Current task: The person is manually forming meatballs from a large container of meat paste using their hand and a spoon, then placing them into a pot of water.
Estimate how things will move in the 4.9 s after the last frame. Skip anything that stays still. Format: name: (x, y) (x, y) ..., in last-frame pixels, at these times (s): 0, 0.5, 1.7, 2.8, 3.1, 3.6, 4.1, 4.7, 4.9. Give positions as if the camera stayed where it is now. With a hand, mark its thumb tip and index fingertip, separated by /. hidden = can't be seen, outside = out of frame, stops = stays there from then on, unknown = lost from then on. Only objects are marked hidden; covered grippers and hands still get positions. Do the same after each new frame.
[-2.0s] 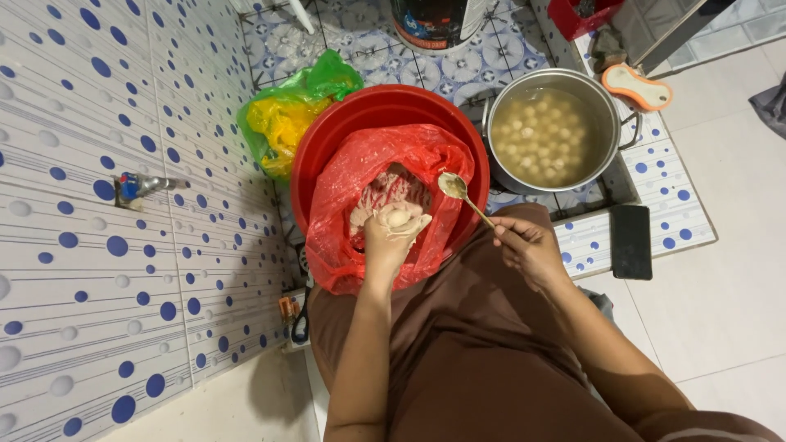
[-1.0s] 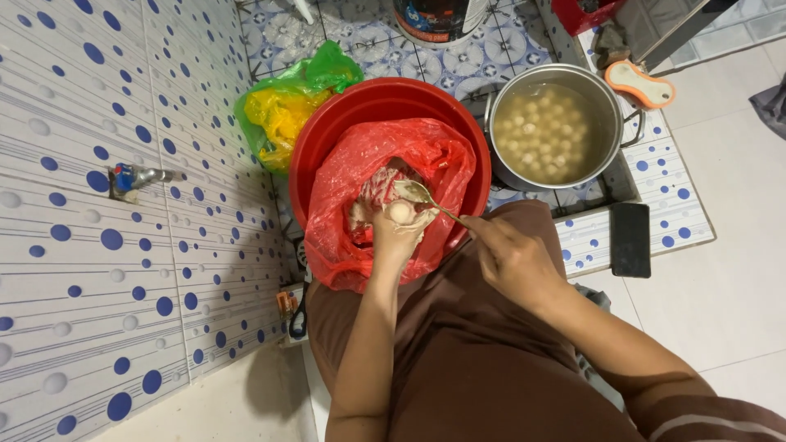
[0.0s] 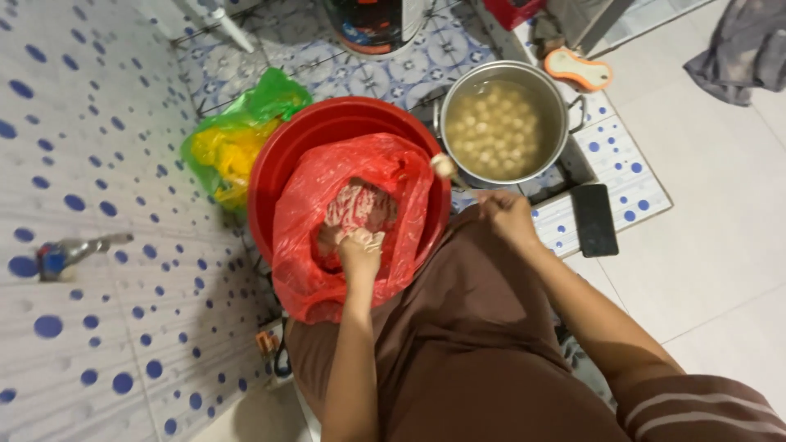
metal spoon: (461, 182) (514, 136) (380, 271) (363, 253) (361, 257) (369, 233) (381, 246) (386, 247) (375, 263)
left hand: (380, 236)/(372, 237) (380, 237)/(374, 244) (321, 221)/(328, 226) (319, 229)/(335, 223) (330, 232)/(316, 231) (274, 242)/(317, 219) (289, 242)/(338, 216) (313, 237)/(351, 213) (308, 236)/(351, 210)
right hand: (486, 203)/(479, 214) (526, 155)/(520, 149) (416, 295)/(397, 284) (406, 265)/(389, 256) (408, 274)/(391, 265) (412, 254)/(392, 246) (414, 272)/(395, 260) (413, 264)/(396, 253) (407, 281)/(390, 272)

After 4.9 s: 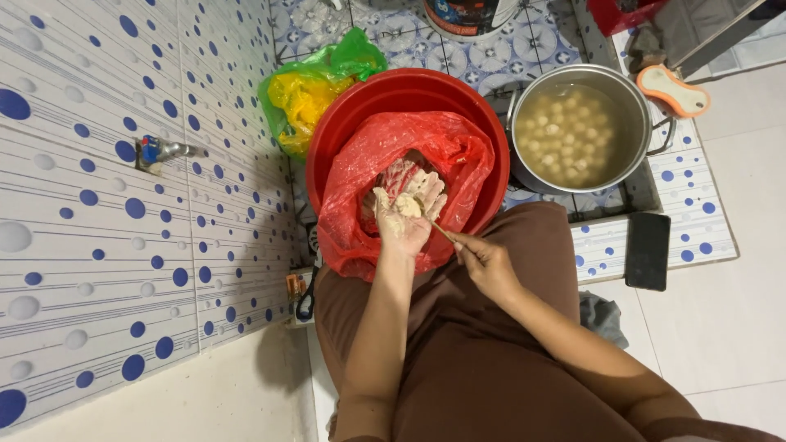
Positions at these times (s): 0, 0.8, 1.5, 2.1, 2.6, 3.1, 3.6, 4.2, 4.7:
metal spoon: (434, 223) (437, 231) (452, 215) (465, 196) (479, 194) stops
left hand: (372, 187)/(418, 173) (378, 185)/(419, 177) (400, 178)/(441, 199) (391, 165)/(405, 174) (440, 197)/(425, 197) (432, 190)/(429, 184) (437, 197)/(432, 202) (444, 200)/(429, 202) (453, 196)/(438, 185)
right hand: (460, 248)/(447, 236) (468, 253)/(456, 242) (487, 233)/(472, 223) (512, 219)/(494, 208) (511, 224)/(500, 212) stops

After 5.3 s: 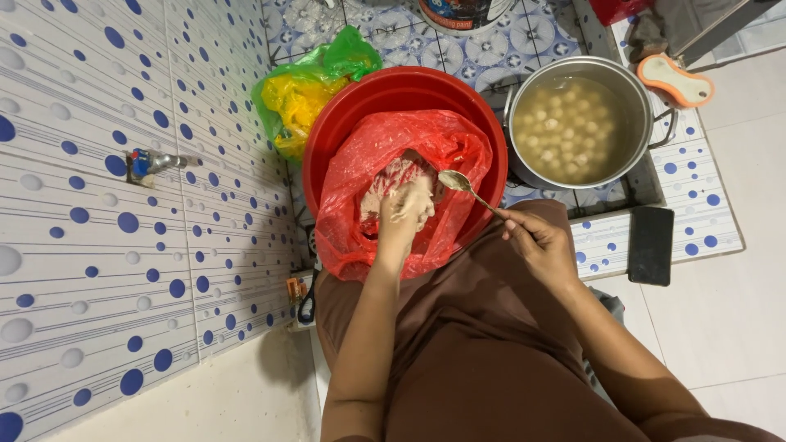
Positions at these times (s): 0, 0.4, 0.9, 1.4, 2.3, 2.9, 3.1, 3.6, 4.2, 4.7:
metal spoon: (474, 194) (474, 194) (475, 193) (479, 192) (449, 203) (466, 207) (534, 167) (625, 123) (630, 114) (458, 192)
pale meatball: (410, 199) (409, 199) (409, 196) (412, 198) (417, 197) (443, 190) (520, 145) (616, 109) hidden hidden
left hand: (425, 184)/(430, 190) (435, 201)/(424, 205) (446, 195)/(432, 184) (430, 193)/(427, 195) (453, 201)/(437, 203) (435, 210)/(424, 206) (436, 210)/(422, 214) (437, 212)/(424, 209) (439, 202)/(429, 202) (366, 188)/(416, 177)
right hand: (508, 224)/(497, 211) (508, 224)/(497, 211) (510, 223)/(499, 210) (515, 219)/(504, 207) (492, 229)/(473, 215) (501, 221)/(491, 220) (557, 186)/(548, 195) (631, 136)/(627, 131) (635, 142)/(630, 134) (488, 218)/(480, 208)

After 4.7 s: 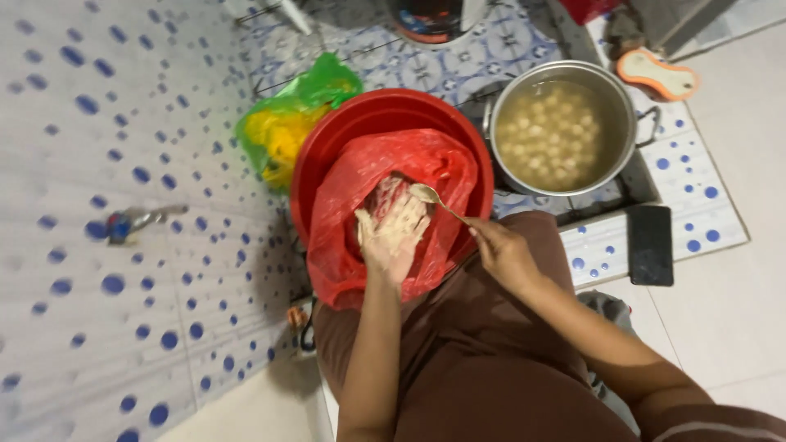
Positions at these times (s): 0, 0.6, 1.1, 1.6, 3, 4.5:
metal spoon: (445, 207) (405, 269) (393, 265) (424, 212) (451, 195) (397, 227)
left hand: (352, 209)/(403, 193) (330, 220)/(376, 195) (326, 218)/(369, 193) (408, 238)/(414, 205) (388, 230)/(389, 213) (398, 251)/(418, 242)
right hand: (476, 232)/(467, 222) (442, 290)/(429, 280) (423, 281)/(412, 272) (453, 225)/(444, 221) (479, 215)/(470, 211) (431, 236)/(423, 229)

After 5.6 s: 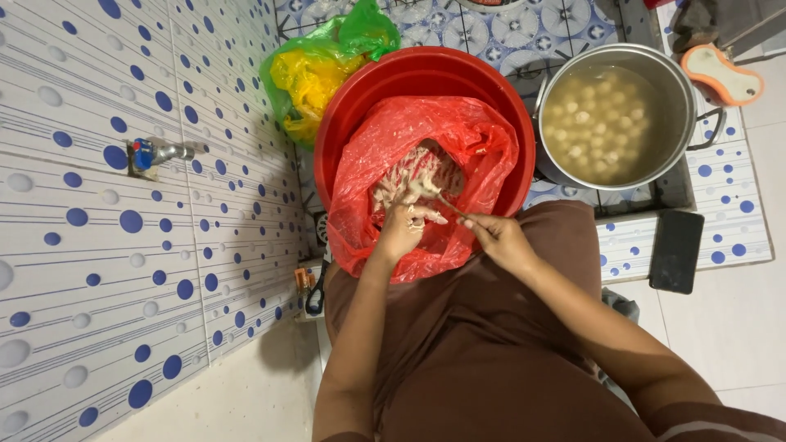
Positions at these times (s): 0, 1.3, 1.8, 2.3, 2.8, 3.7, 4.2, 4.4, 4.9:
metal spoon: (448, 204) (455, 215) (456, 219) (463, 195) (457, 218) (464, 213) (471, 206) (461, 199) (439, 241)
left hand: (422, 222)/(444, 221) (443, 231)/(448, 242) (419, 226)/(422, 196) (438, 200)/(431, 184) (426, 197)/(411, 169) (436, 198)/(399, 168) (423, 179)/(408, 165) (406, 173)/(435, 172) (404, 177)/(438, 177)
right hand: (469, 227)/(462, 224) (486, 235)/(475, 233) (484, 248)/(476, 240) (488, 226)/(481, 218) (484, 250)/(474, 243) (488, 242)/(480, 237) (490, 239)/(480, 233) (482, 231)/(472, 223) (468, 262)/(457, 257)

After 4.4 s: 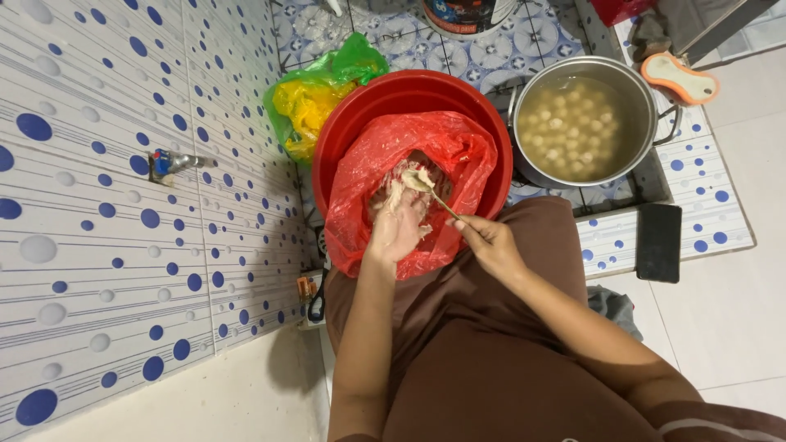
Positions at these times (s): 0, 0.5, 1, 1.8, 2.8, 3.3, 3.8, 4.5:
metal spoon: (438, 199) (422, 238) (423, 207) (433, 225) (428, 226) (449, 202) (455, 198) (440, 223)
left hand: (391, 184)/(417, 181) (389, 188)/(421, 186) (394, 190)/(426, 186) (392, 184)/(406, 184) (416, 194)/(398, 179) (422, 195)/(372, 156) (430, 196)/(387, 165) (321, 187)/(366, 141)
right hand: (460, 226)/(450, 220) (450, 256)/(440, 252) (445, 231)/(437, 227) (460, 246)/(449, 244) (459, 251)/(451, 245) (473, 229)/(464, 223) (475, 227)/(466, 224) (470, 245)/(461, 240)

